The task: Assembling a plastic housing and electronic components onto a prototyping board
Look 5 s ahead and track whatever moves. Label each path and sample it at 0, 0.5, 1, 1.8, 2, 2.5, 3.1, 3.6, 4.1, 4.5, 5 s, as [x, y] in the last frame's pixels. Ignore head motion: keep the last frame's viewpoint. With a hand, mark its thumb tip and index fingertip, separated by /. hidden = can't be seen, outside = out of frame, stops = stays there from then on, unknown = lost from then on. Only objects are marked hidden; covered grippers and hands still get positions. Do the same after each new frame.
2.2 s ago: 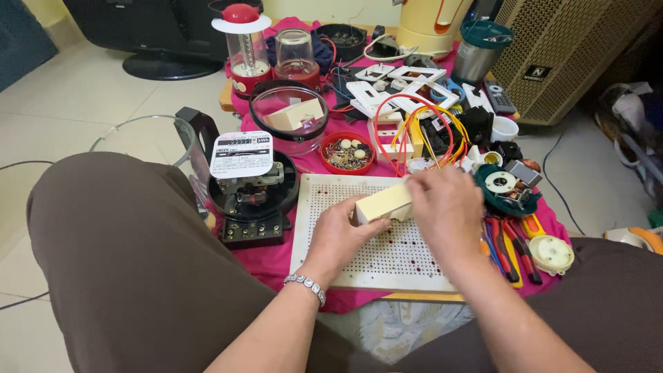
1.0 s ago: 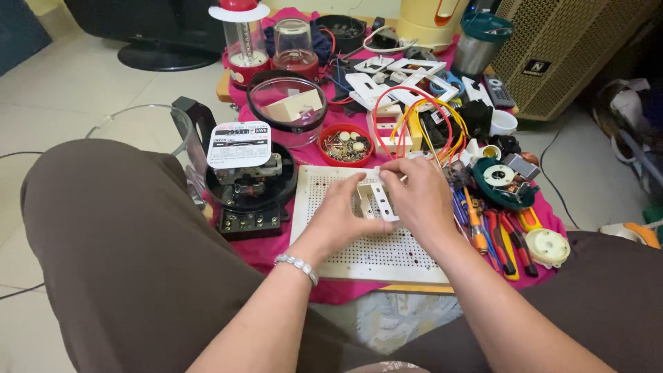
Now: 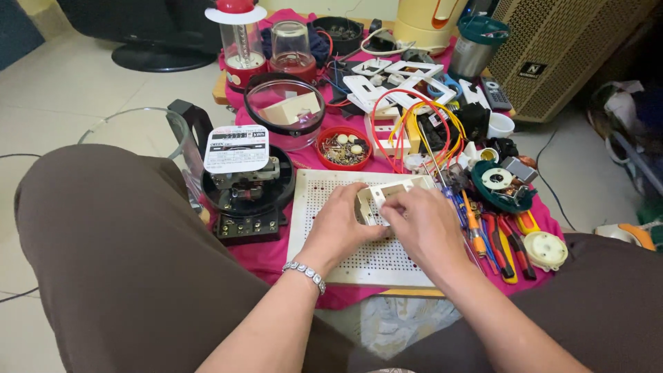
right hand: [385, 212]/[387, 212] [376, 187]/[380, 188] [374, 185]/[375, 182] [383, 194]/[381, 197] [376, 193]/[379, 185] [372, 191]/[372, 180] [378, 199]/[379, 197] [385, 220]/[385, 214] [375, 195]/[374, 193] [375, 197]/[375, 194] [385, 219]/[386, 216]

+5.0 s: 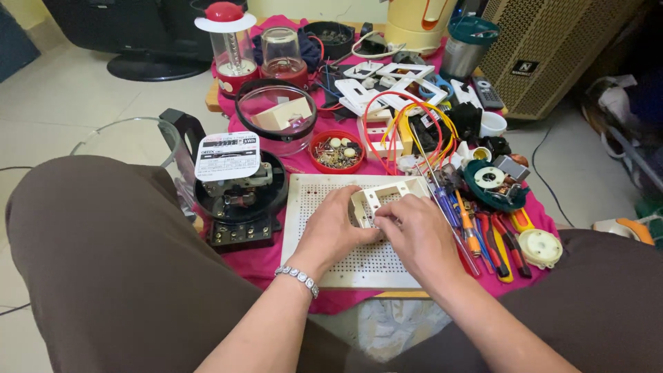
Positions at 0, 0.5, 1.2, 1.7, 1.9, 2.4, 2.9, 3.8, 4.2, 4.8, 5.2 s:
left hand: [378, 234]/[354, 189] [379, 236]/[357, 189] [382, 238]/[360, 190] [378, 235]/[357, 188] [376, 234]/[356, 188] [379, 234]/[357, 187] [376, 232]/[355, 186] [369, 234]/[345, 185] [392, 231]/[362, 183] [384, 232]/[359, 183] [384, 232]/[358, 183]
right hand: [377, 222]/[378, 219] [368, 195]/[370, 194] [373, 200]/[376, 200] [369, 193]/[372, 193] [371, 198]/[373, 197] [368, 191]/[371, 190] [378, 220]/[380, 218] [412, 214]/[414, 208] [407, 210]/[408, 202] [391, 202]/[395, 202] [382, 180]/[385, 181]

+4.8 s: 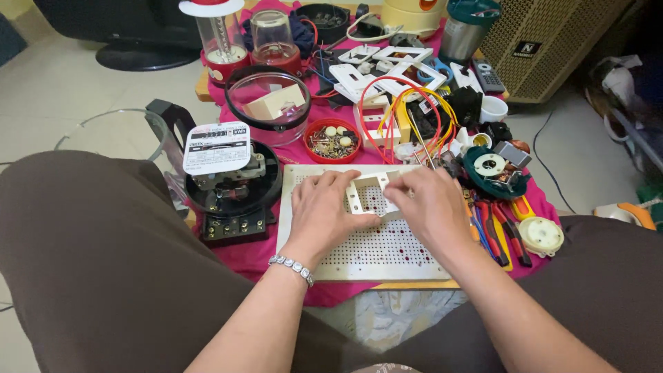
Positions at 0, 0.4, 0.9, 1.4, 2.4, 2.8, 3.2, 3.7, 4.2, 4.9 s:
cream plastic electrical box housing: [376, 194] [373, 193] [378, 195] [372, 193] [372, 193] [369, 194] [369, 188] [369, 173] [376, 197] [379, 195]
left hand: [380, 222]/[354, 173] [379, 223]/[353, 173] [383, 222]/[356, 173] [383, 223]/[342, 159] [380, 220]/[334, 153] [378, 220]/[334, 155] [362, 211]/[331, 158] [375, 215]/[335, 166] [361, 177]/[354, 204] [376, 208]/[364, 185]
right hand: [388, 192]/[391, 192] [378, 169]/[381, 170] [391, 191]/[393, 191] [363, 168]/[366, 171] [375, 168]/[376, 168] [346, 176]/[346, 175] [352, 206]/[354, 208] [359, 192]/[363, 193] [393, 178]/[395, 173] [381, 181]/[387, 178]

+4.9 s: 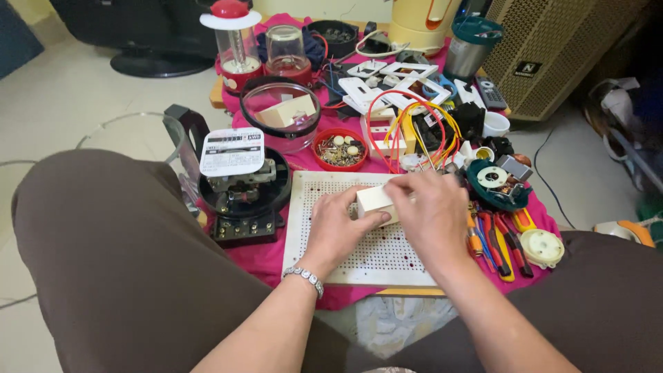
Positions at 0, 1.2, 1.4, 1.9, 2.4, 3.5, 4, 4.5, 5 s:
left hand: [382, 216]/[371, 193] [375, 215]/[364, 195] [379, 215]/[366, 193] [377, 215]/[366, 195] [377, 214]/[368, 196] [383, 219]/[370, 195] [396, 220]/[382, 165] [402, 216]/[369, 176] [405, 188]/[383, 153]
right hand: [388, 189]/[393, 187] [361, 205]/[365, 202] [368, 185]/[373, 184] [364, 193]/[368, 193] [360, 199]/[365, 199] [410, 177]/[414, 177] [422, 179]/[423, 174] [394, 186]/[397, 182] [393, 165]/[397, 156]

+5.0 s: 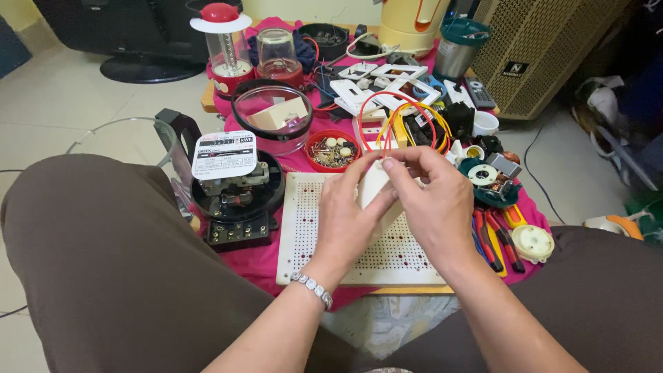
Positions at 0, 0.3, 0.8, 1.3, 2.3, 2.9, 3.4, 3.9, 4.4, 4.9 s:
left hand: [397, 190]/[375, 155] [395, 191]/[378, 161] [386, 201]/[380, 169] [390, 197]/[372, 169] [390, 195]/[374, 163] [392, 194]/[374, 163] [389, 193]/[374, 163] [392, 197]/[377, 166] [393, 197]/[374, 164] [391, 196]/[371, 157]
right hand: [385, 166]/[389, 157] [380, 170]/[380, 164] [360, 190]/[363, 183] [387, 171]/[390, 170] [382, 177]/[387, 177] [402, 167]/[406, 163] [376, 178]/[378, 177] [411, 166]/[411, 164] [407, 158]/[405, 155] [408, 157]/[407, 152]

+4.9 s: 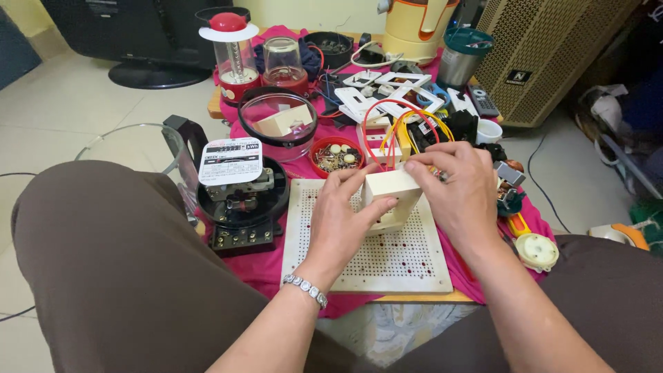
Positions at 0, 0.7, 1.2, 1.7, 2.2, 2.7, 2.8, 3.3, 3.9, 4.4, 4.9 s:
cream plastic electrical box housing: [392, 200] [389, 201] [382, 202] [391, 201] [391, 203] [391, 205] [388, 204] [390, 200] [377, 203] [374, 203] [367, 207]
left hand: [396, 203]/[376, 164] [394, 205]/[377, 167] [390, 200]/[374, 173] [394, 203]/[374, 170] [389, 204]/[374, 173] [398, 207]/[374, 171] [396, 206]/[373, 173] [392, 206]/[379, 162] [379, 203]/[356, 167] [371, 201]/[348, 172] [362, 200]/[337, 173]
right hand: [412, 165]/[412, 160] [406, 169]/[408, 168] [364, 179]/[366, 176] [411, 181]/[411, 177] [387, 198]/[386, 189] [387, 197]/[388, 188] [381, 197]/[383, 188] [414, 175]/[417, 165] [371, 176]/[372, 167] [372, 172]/[374, 167] [347, 186]/[347, 180]

